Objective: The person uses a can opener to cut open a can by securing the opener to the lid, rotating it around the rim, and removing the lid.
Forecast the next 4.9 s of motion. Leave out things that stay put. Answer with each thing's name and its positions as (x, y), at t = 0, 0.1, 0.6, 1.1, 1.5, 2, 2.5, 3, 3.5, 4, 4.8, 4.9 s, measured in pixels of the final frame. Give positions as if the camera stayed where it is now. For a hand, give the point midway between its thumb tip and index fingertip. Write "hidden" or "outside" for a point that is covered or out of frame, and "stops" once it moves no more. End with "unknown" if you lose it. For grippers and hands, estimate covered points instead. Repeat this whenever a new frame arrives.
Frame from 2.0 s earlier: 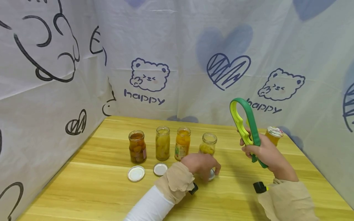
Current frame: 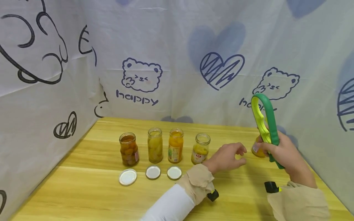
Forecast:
green and yellow jar opener: (269, 128) (270, 128) (274, 133) (277, 133) (279, 135) (281, 135) (280, 137) (279, 137) (274, 138) (268, 140) (259, 141) (257, 141)
glass jar of orange fruit: (260, 147) (260, 147) (260, 147) (260, 147) (260, 147) (260, 147) (267, 137) (267, 140) (262, 144) (255, 147) (246, 153) (245, 154)
white jar lid with printed top: (269, 131) (269, 131) (269, 131) (269, 131) (269, 131) (269, 131) (270, 131) (268, 132) (263, 135) (257, 137) (249, 142) (248, 142)
left hand: (241, 153) (243, 153) (252, 149) (250, 144) (253, 141) (259, 138) (262, 138) (260, 140) (255, 142) (250, 145) (243, 148) (242, 149)
right hand: (252, 139) (255, 139) (262, 137) (264, 139) (267, 142) (271, 141) (270, 142) (271, 139) (267, 141) (262, 142) (255, 143) (253, 143)

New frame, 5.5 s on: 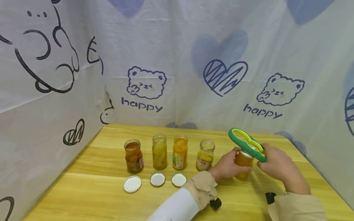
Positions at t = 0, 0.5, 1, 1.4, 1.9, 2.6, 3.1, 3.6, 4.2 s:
green and yellow jar opener: (254, 150) (248, 151) (245, 151) (244, 151) stops
glass jar of orange fruit: (243, 165) (238, 166) (236, 166) stops
white jar lid with printed top: (248, 151) (243, 150) (242, 149) (242, 149) stops
right hand: (253, 153) (248, 152) (246, 152) (246, 152) (245, 155) stops

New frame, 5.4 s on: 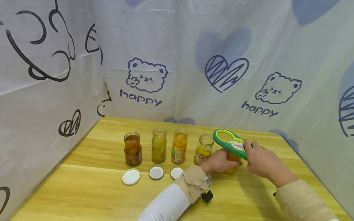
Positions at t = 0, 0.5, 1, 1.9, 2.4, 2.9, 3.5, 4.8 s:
green and yellow jar opener: (238, 147) (239, 147) (239, 147) (241, 145) (246, 137) (247, 135) (244, 134) (251, 135)
white jar lid with printed top: (237, 145) (238, 146) (238, 146) (240, 143) (245, 134) (242, 134) (238, 135) (243, 139)
left hand: (236, 154) (236, 154) (236, 154) (236, 151) (234, 142) (235, 136) (236, 133) (240, 137)
right hand: (242, 151) (242, 149) (243, 148) (243, 146) (245, 140) (242, 138) (237, 147) (245, 152)

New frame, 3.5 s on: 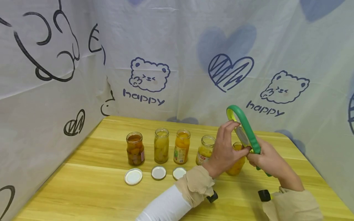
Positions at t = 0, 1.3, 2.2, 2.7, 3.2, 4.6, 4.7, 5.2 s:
green and yellow jar opener: (248, 135) (256, 137) (279, 138) (280, 148) (274, 158) (271, 169) stops
white jar lid with printed top: (242, 136) (247, 140) (253, 160) (256, 189) (246, 193) (242, 192) stops
left hand: (240, 133) (244, 138) (256, 161) (254, 190) (245, 193) (240, 195) (240, 195) (244, 190)
right hand: (241, 148) (249, 153) (266, 142) (268, 151) (264, 161) (264, 169) (264, 170) (266, 165)

